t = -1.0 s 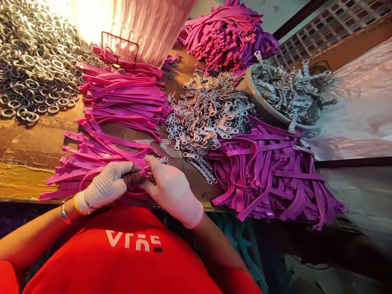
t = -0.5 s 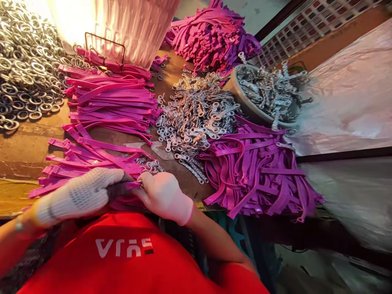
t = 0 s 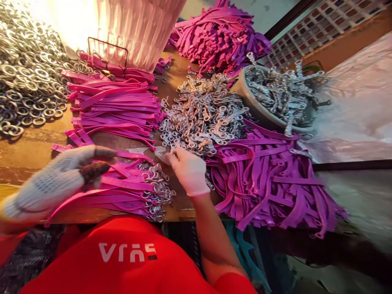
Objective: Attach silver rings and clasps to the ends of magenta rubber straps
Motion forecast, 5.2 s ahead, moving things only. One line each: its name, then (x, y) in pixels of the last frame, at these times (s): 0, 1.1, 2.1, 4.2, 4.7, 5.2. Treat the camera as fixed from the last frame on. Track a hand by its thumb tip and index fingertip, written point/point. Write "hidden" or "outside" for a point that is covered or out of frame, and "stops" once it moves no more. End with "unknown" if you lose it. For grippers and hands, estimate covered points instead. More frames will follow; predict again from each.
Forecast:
magenta rubber strap: (126, 154) (125, 179) (134, 158) hidden hidden hidden
left hand: (110, 168)/(113, 151) (128, 183)/(128, 166) (128, 164)/(137, 155) (125, 204)/(125, 199) unknown
right hand: (167, 155)/(171, 158) (138, 186)/(134, 173) (153, 154)/(149, 158) unknown

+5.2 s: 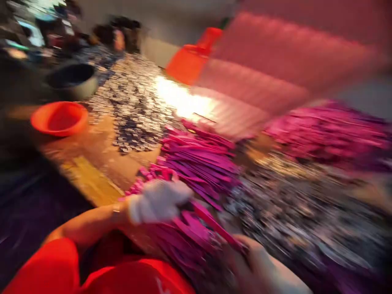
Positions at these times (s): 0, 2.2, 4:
left hand: (186, 203)/(185, 200) (198, 238)/(198, 211) (208, 258)/(215, 245)
right hand: (219, 238)/(220, 234) (195, 231)/(188, 221) unknown

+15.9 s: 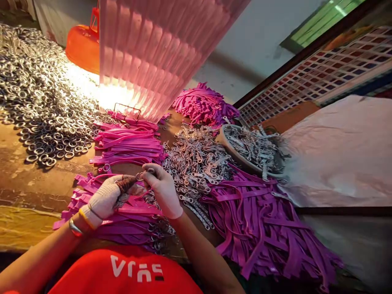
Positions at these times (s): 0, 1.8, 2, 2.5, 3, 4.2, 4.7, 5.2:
magenta rubber strap: hidden (154, 165) (153, 177) (153, 182) (145, 202) (136, 196) hidden hidden
silver metal clasp: hidden (170, 179) (160, 181) hidden hidden hidden hidden hidden
left hand: (136, 179)/(137, 184) (153, 162)/(152, 162) (152, 175)/(150, 178) (146, 196)/(141, 202) (140, 198)/(140, 202) (112, 186)/(120, 183) (163, 184)/(159, 188) (159, 199)/(160, 195)
right hand: (143, 174)/(141, 169) (172, 180)/(166, 175) (164, 189)/(157, 181) (152, 196)/(149, 193) (152, 193)/(148, 189) (151, 216)/(163, 214) (172, 174)/(166, 172) (163, 190)/(155, 182)

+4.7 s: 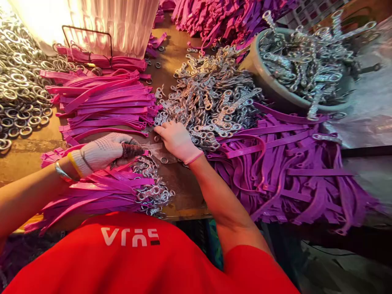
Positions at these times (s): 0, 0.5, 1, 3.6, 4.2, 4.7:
magenta rubber strap: hidden (88, 150) (81, 153) (93, 178) (81, 187) (99, 192)
left hand: (142, 153)/(138, 159) (133, 176)/(137, 168) (123, 182)/(134, 165) (124, 234)/(128, 238) (65, 172)/(71, 175) (99, 201)/(96, 209)
right hand: (162, 134)/(155, 132) (138, 163)/(126, 155) (118, 171)/(108, 162) (108, 183)/(107, 188) (102, 211)/(96, 209) (122, 202)/(109, 193)

